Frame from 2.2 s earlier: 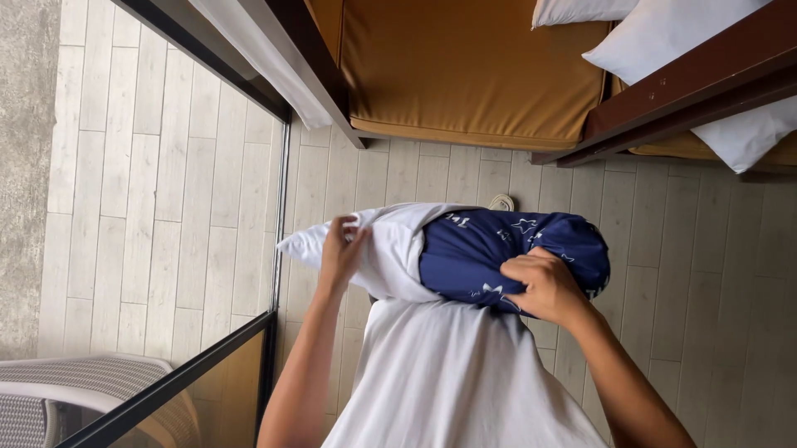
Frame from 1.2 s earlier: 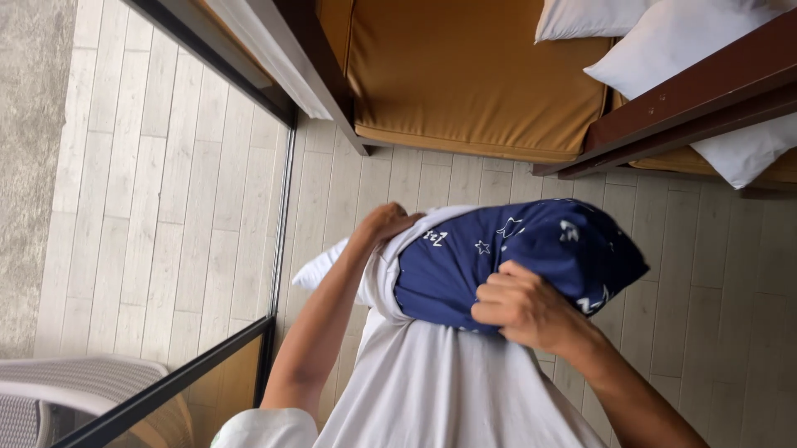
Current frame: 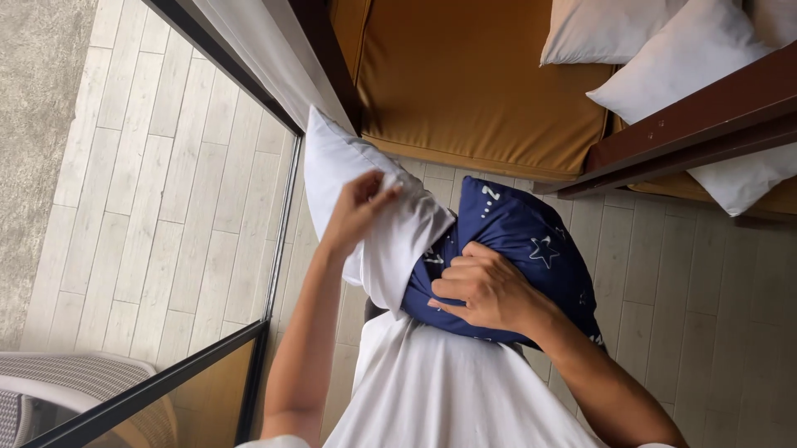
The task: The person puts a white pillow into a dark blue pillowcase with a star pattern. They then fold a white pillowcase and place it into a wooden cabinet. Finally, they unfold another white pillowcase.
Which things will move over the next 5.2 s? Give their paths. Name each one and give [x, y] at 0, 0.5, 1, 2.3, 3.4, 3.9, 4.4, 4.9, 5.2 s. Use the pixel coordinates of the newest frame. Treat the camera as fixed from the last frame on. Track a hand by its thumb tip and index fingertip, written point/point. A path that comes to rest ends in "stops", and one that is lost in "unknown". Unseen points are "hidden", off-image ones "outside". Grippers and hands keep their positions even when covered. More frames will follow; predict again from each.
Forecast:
dark blue star-patterned pillow: [511, 243] [505, 278] [514, 251] [558, 334] [602, 349] [549, 343] [566, 335] [585, 319] [585, 294]
white pillowcase: [380, 224] [388, 219] [392, 203] [453, 235] [455, 230] [442, 231] [402, 257] [418, 264] [454, 273]
left hand: [406, 188]/[403, 186] [406, 267]/[402, 278] [362, 234]/[349, 226] [482, 335]/[478, 323] [481, 162]/[471, 144] [369, 240]/[370, 266] [430, 198]/[411, 165] [422, 176]/[415, 197] [385, 264]/[402, 254]
right hand: [429, 297]/[451, 297] [513, 248]/[525, 262] [463, 302]/[487, 308] [525, 198]/[521, 200] [497, 292]/[540, 254] [555, 270]/[558, 254] [456, 298]/[472, 279] [484, 302]/[509, 265] [518, 335]/[538, 301]

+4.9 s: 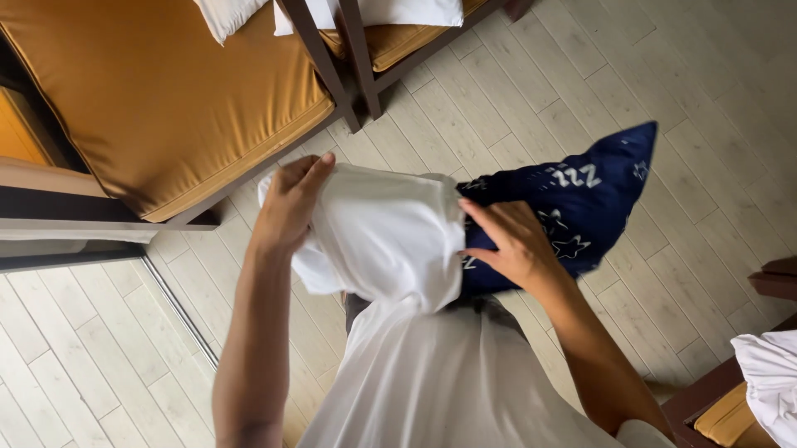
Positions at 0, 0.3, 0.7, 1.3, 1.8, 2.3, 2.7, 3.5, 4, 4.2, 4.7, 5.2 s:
dark blue star-patterned pillow: [548, 218] [544, 200] [548, 286] [522, 284] [616, 232] [557, 208] [496, 236] [555, 275] [540, 290] [512, 292] [537, 230] [570, 254]
white pillowcase: [374, 234] [396, 220] [412, 258] [380, 222] [428, 178] [408, 237] [357, 261] [393, 247] [422, 260] [386, 268] [398, 210] [408, 255]
left hand: [337, 151]/[345, 175] [326, 235]/[344, 224] [364, 356]/[360, 347] [247, 201]/[253, 200] [404, 173]/[382, 149] [408, 290]/[410, 293] [347, 333]/[347, 329] [314, 176]/[313, 186] [354, 258]/[355, 257] [276, 275]/[287, 278] [264, 262]/[270, 261] [380, 206]/[355, 201]
right hand: [458, 248]/[458, 200] [505, 267]/[507, 226] [489, 193]/[492, 190] [520, 198]/[542, 226] [496, 269]/[511, 271] [536, 273]/[561, 227] [456, 275]/[450, 255] [482, 310]/[492, 307] [457, 197]/[474, 208] [443, 202]/[456, 220] [547, 146]/[557, 189] [488, 292]/[516, 308]

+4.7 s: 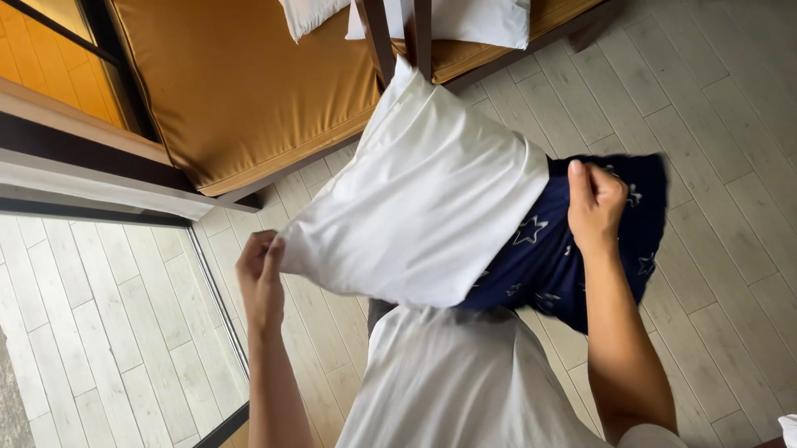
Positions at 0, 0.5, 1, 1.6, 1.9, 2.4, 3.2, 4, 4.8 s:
dark blue star-patterned pillow: [554, 243] [586, 269] [540, 257] [564, 268] [521, 288] [516, 266] [513, 302] [548, 273] [543, 294]
white pillowcase: [417, 205] [422, 250] [404, 256] [420, 250] [412, 239] [385, 235] [425, 251] [401, 247] [411, 232]
left hand: [281, 238]/[287, 239] [400, 198]/[376, 191] [391, 222]/[393, 224] [431, 273]/[427, 240] [445, 288]/[451, 283] [272, 243]/[259, 209] [434, 255]/[435, 234] [446, 277]/[434, 235] [230, 247]/[235, 235]
right hand: [575, 159]/[579, 204] [497, 296]/[523, 317] [499, 292]/[496, 280] [510, 328]/[524, 310] [484, 209]/[478, 210] [513, 185]/[522, 199] [472, 288]/[498, 210] [493, 358]/[511, 325] [517, 193]/[526, 209]

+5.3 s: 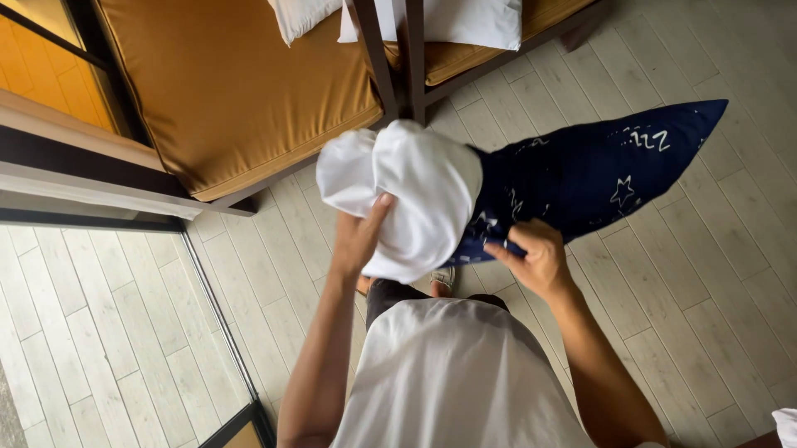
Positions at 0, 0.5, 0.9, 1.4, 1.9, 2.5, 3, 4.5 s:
dark blue star-patterned pillow: [560, 187] [508, 206] [539, 235] [581, 264] [572, 253] [574, 261] [484, 239] [524, 317]
white pillowcase: [405, 197] [424, 255] [420, 244] [432, 229] [398, 239] [407, 236] [390, 270] [427, 210]
left hand: [386, 191]/[367, 166] [428, 234]/[421, 210] [360, 236]/[367, 228] [303, 208]/[354, 212] [289, 193]/[282, 195] [319, 210]/[283, 176] [503, 331]/[499, 303] [421, 252]/[378, 176]
right hand: [487, 234]/[509, 246] [489, 240]/[511, 246] [483, 258]/[505, 264] [511, 252]/[528, 256] [501, 260]/[517, 260] [497, 264]/[511, 258] [524, 263]/[512, 255] [452, 329]/[472, 335]

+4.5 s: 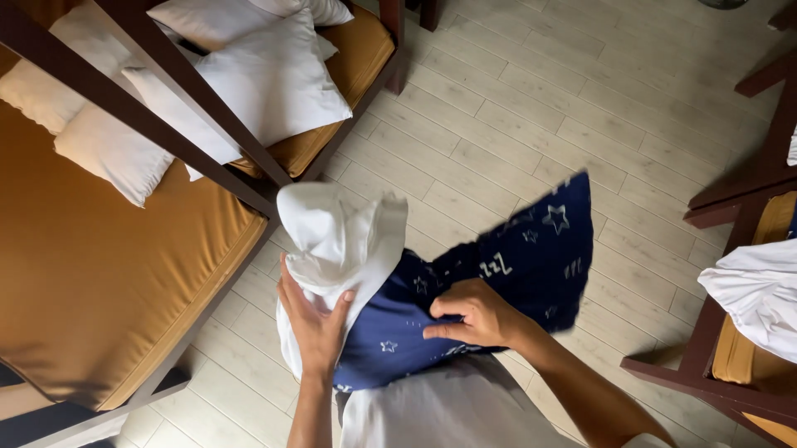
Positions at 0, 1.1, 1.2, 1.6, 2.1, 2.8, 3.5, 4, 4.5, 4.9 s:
dark blue star-patterned pillow: [467, 280] [474, 214] [465, 214] [462, 215] [459, 213] [425, 223] [439, 196] [510, 262] [554, 330] [598, 286]
white pillowcase: [342, 255] [354, 306] [362, 298] [360, 289] [331, 282] [234, 306] [362, 309] [440, 353] [411, 382] [426, 299]
left hand: [360, 290]/[287, 256] [214, 369]/[184, 405] [238, 330]/[211, 343] [344, 244]/[341, 229] [288, 263]/[292, 263] [129, 353]/[156, 356] [333, 284]/[311, 264] [429, 303]/[402, 283] [565, 351]/[527, 316] [492, 311]/[462, 288]
right hand: [424, 330]/[442, 323] [435, 271]/[424, 252] [427, 269]/[416, 252] [418, 263]/[411, 251] [410, 254]/[413, 246] [451, 170]/[463, 184] [529, 192]/[537, 189] [606, 243]/[637, 186] [562, 315]/[563, 295] [647, 254]/[649, 231]

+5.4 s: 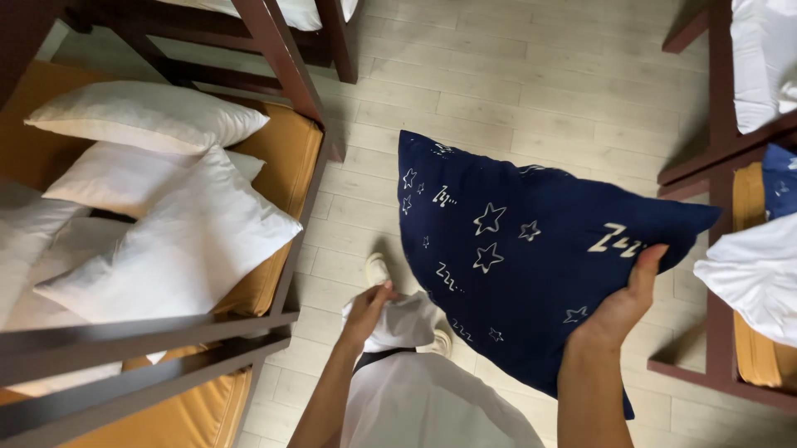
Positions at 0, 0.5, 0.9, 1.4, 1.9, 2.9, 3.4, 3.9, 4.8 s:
dark blue star-patterned pillow: [523, 255] [585, 241] [596, 174] outside outside outside outside stops
white pillowcase: [401, 320] [442, 306] [450, 209] [459, 53] [462, 32] outside outside outside outside
left hand: [389, 282]/[398, 294] [449, 239]/[457, 253] [481, 165]/[473, 156] [500, 68]/[500, 44] outside outside outside outside outside
right hand: [674, 253]/[639, 229] [737, 290]/[692, 259] [704, 276]/[684, 264] [650, 119]/[653, 112] [575, 28]/[572, 37] outside outside outside outside

